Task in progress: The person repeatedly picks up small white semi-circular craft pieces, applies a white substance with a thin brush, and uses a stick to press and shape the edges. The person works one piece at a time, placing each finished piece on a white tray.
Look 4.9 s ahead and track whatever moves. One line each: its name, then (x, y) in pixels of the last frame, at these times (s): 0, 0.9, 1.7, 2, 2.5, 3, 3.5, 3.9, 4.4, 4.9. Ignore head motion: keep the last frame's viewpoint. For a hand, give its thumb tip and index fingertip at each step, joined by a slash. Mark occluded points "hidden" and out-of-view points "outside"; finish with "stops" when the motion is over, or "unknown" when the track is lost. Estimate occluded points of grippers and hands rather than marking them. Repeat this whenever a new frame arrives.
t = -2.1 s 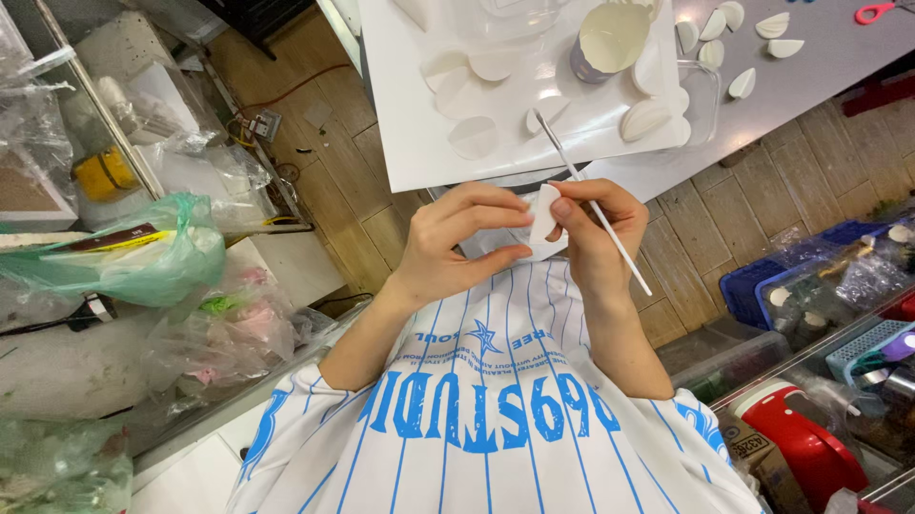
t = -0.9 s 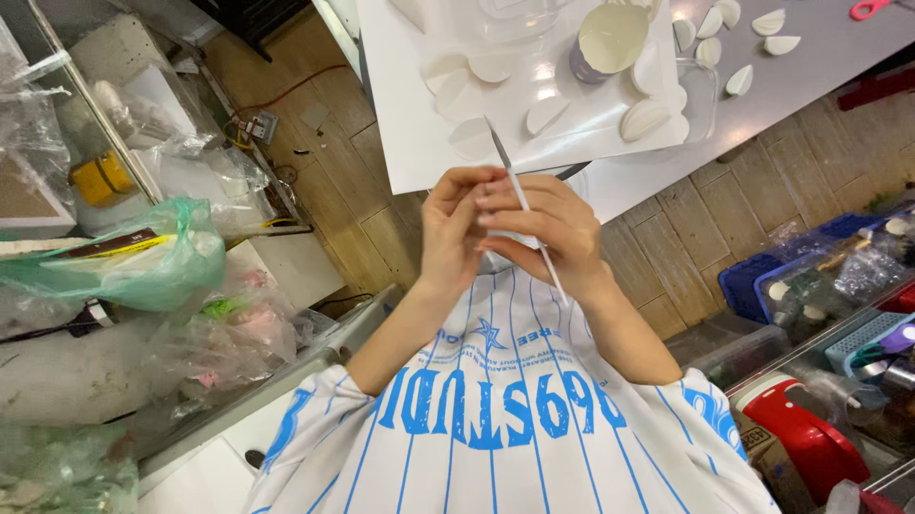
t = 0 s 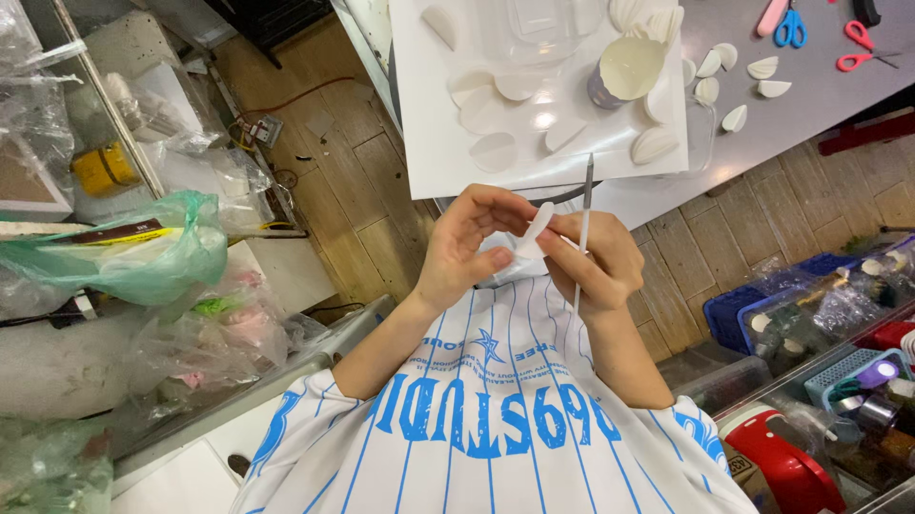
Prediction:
thin white brush: (583, 233) (550, 248) (675, 57) (751, 97) (680, 237) (648, 256) (581, 152) (642, 247) (623, 311) (664, 250)
white layered semicircular craft piece: (535, 231) (501, 234) (442, 203) (462, 196) (521, 230) (510, 206) (499, 212) (504, 218) (533, 232) (524, 242)
white semicircular craft piece: (565, 133) (565, 133) (565, 133) (565, 133) (565, 133) (565, 133) (561, 164) (561, 218) (540, 230) (529, 241)
left hand: (515, 253)/(521, 199) (494, 256)/(489, 217) (409, 212)/(436, 196) (428, 199)/(453, 193) (479, 223)/(514, 218) (481, 205)/(509, 191) (471, 220)/(492, 178) (475, 225)/(501, 183) (511, 253)/(519, 212) (508, 259)/(521, 219)
right hand: (540, 228)/(545, 230) (511, 240)/(517, 234) (635, 46)/(646, 61) (680, 76)/(672, 94) (621, 268)/(600, 224) (559, 233)/(581, 216) (574, 169)/(548, 147) (564, 244)/(571, 243) (546, 269)/(546, 276) (545, 255)/(547, 248)

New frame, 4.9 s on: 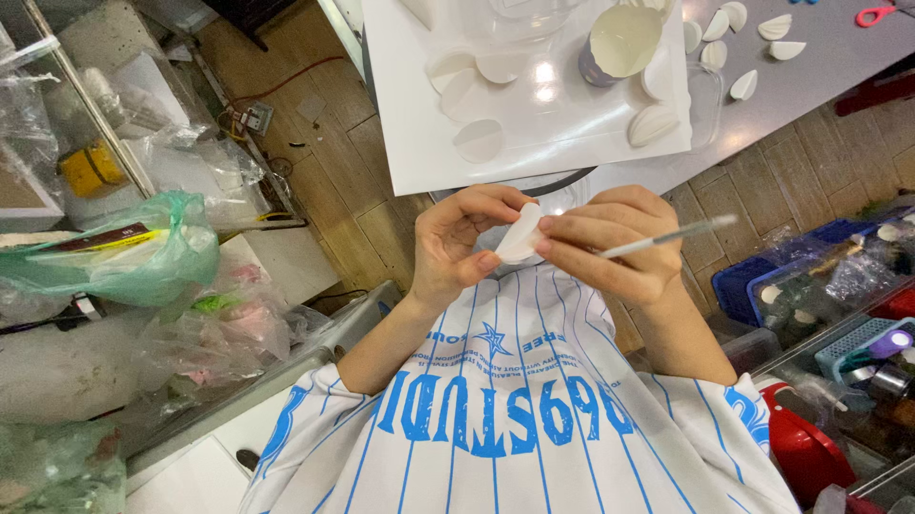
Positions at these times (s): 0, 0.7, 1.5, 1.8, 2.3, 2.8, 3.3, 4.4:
thin white brush: (661, 238) (608, 209) (580, 208) (698, 187) (685, 46) (649, 236) (646, 229) (563, 234)
white layered semicircular craft piece: (518, 236) (514, 231) (520, 231) (493, 216) (463, 215) (493, 216) (490, 229) (523, 260)
left hand: (501, 253)/(514, 211) (498, 230)/(502, 217) (510, 246)/(503, 223) (483, 214)/(479, 201) (452, 206)/(452, 193) (479, 204)/(486, 186) (479, 213)/(487, 196) (525, 240)/(515, 210)
right hand: (538, 248)/(540, 241) (529, 230)/(538, 223) (531, 228)/(534, 212) (615, 137)/(620, 83) (645, 38)/(642, 49) (628, 260)/(579, 227) (631, 248)/(581, 224) (527, 254)/(525, 232)

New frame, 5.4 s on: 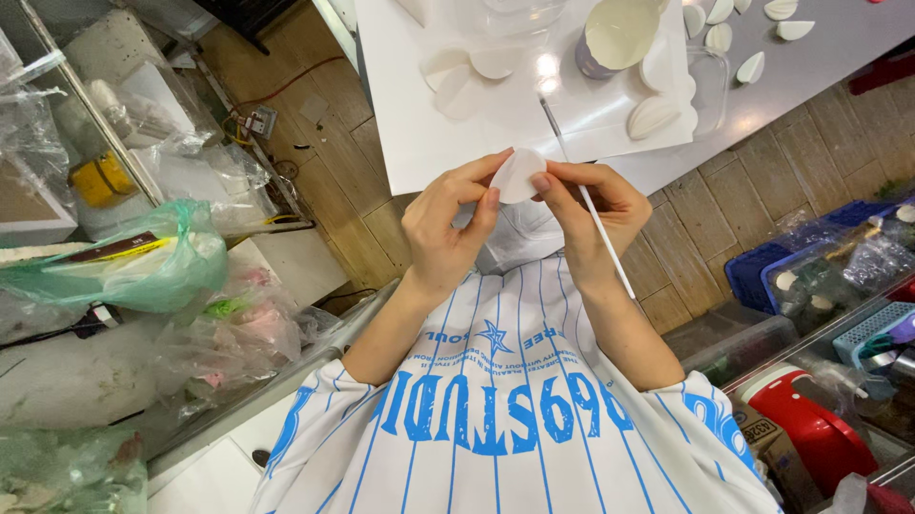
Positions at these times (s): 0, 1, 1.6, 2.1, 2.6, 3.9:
thin white brush: (586, 197) (566, 208) (555, 213) (579, 212) (584, 217) (583, 225)
white layered semicircular craft piece: (520, 177) (514, 194) (506, 190) (523, 223) (535, 236) (527, 234)
white semicircular craft piece: (516, 174) (514, 195) hidden hidden hidden hidden
left hand: (498, 184)/(488, 192) (496, 198)/(490, 172) (508, 194)/(495, 182) (515, 202)/(516, 189) (533, 250)/(520, 214) (528, 281)/(531, 200)
right hand: (540, 180)/(549, 167) (520, 201)/(535, 192) (513, 211)/(523, 189) (534, 215)/(539, 201) (538, 226)/(541, 209) (549, 254)/(565, 224)

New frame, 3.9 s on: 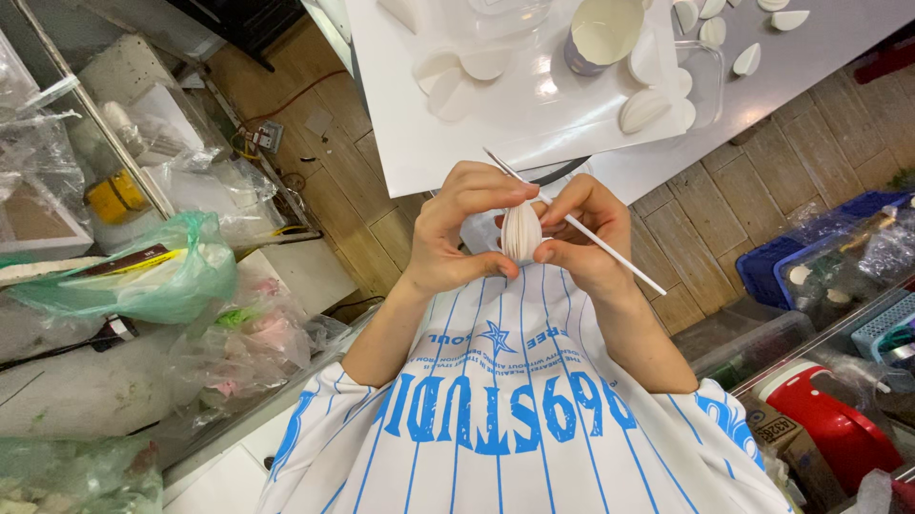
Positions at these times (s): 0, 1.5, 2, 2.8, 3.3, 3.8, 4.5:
thin white brush: (575, 221) (576, 215) (600, 215) (740, 74) (765, 37) (508, 198) (518, 163)
white layered semicircular craft piece: (520, 233) (516, 214) (542, 191) (720, 51) (605, 20) stops
white semicircular craft piece: (449, 94) (449, 94) (449, 94) (449, 94) (449, 94) (364, 132) (437, 182)
left hand: (520, 279)/(520, 198) (516, 233)/(521, 178) (549, 215)/(551, 155) (437, 167)/(409, 128) (403, 156)/(366, 116) (401, 130)/(382, 119) (438, 180)/(434, 157)
right hand: (541, 251)/(557, 221) (526, 230)/(558, 206) (547, 234)/(586, 202) (708, 46)/(739, 41) (734, 18)/(742, 18) (479, 203)/(487, 197) (485, 170)/(474, 157)

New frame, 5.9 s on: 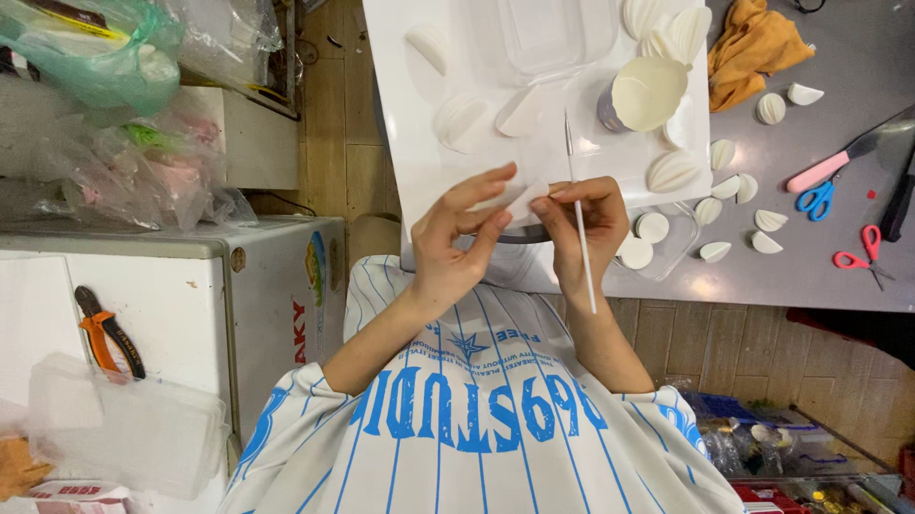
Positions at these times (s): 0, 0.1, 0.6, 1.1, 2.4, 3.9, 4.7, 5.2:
thin white brush: (579, 214) (591, 214) (602, 216) (562, 255) (681, 295) (566, 179) (798, 162) (688, 289)
white semicircular craft piece: (525, 204) (533, 206) (536, 222) (521, 233) (515, 229) (458, 199) (479, 207) (513, 224)
white semicircular craft piece: (519, 113) (519, 113) (519, 113) (519, 113) (519, 113) (524, 185) (530, 168) (530, 168)
left hand: (511, 208)/(504, 174) (523, 234)/(525, 205) (524, 248)/(516, 202) (510, 258)/(516, 217) (468, 232)/(503, 222) (422, 219)/(442, 192) (480, 256)/(446, 190) (497, 257)/(527, 205)
right hand: (539, 200)/(564, 193) (547, 197)/(565, 191) (564, 207)/(568, 191) (513, 258)/(534, 240) (611, 312)/(571, 262) (526, 189)/(556, 186) (740, 119)/(718, 132) (622, 285)/(615, 246)

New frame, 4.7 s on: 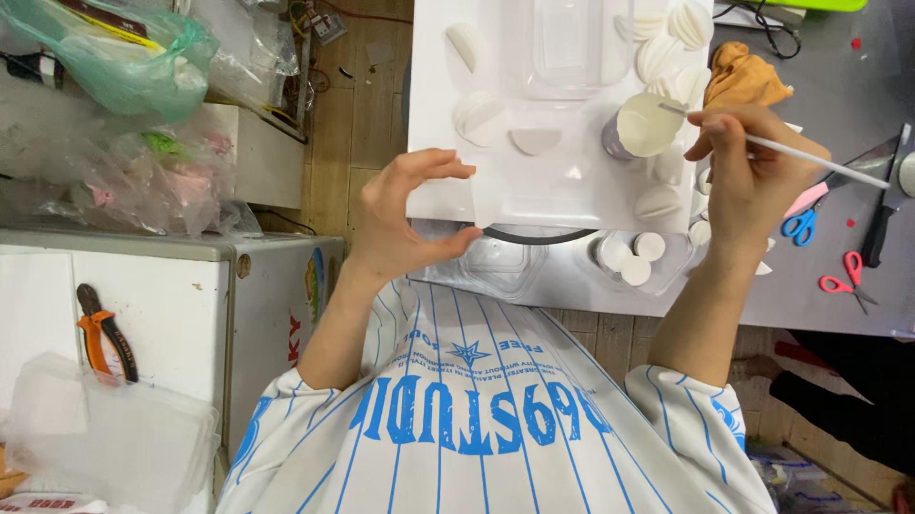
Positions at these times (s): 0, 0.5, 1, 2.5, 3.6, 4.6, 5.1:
thin white brush: (772, 144) (675, 248) (620, 254) (589, 230) (577, 208) (572, 211) (565, 216)
white semicircular craft piece: (476, 200) (507, 209) (504, 210) (535, 222) (507, 180) (513, 180) (501, 197)
left hand: (479, 226)/(449, 160) (495, 226)/(527, 166) (496, 228)/(534, 171) (464, 130)/(465, 92) (485, 172)/(476, 183) (508, 195)/(498, 191) (492, 189)/(484, 159)
right hand: (720, 104)/(701, 119) (614, 244)/(607, 214) (552, 243)/(551, 229) (546, 222)/(567, 222) (525, 192)/(554, 192) (519, 191)/(549, 198) (514, 205)/(543, 209)

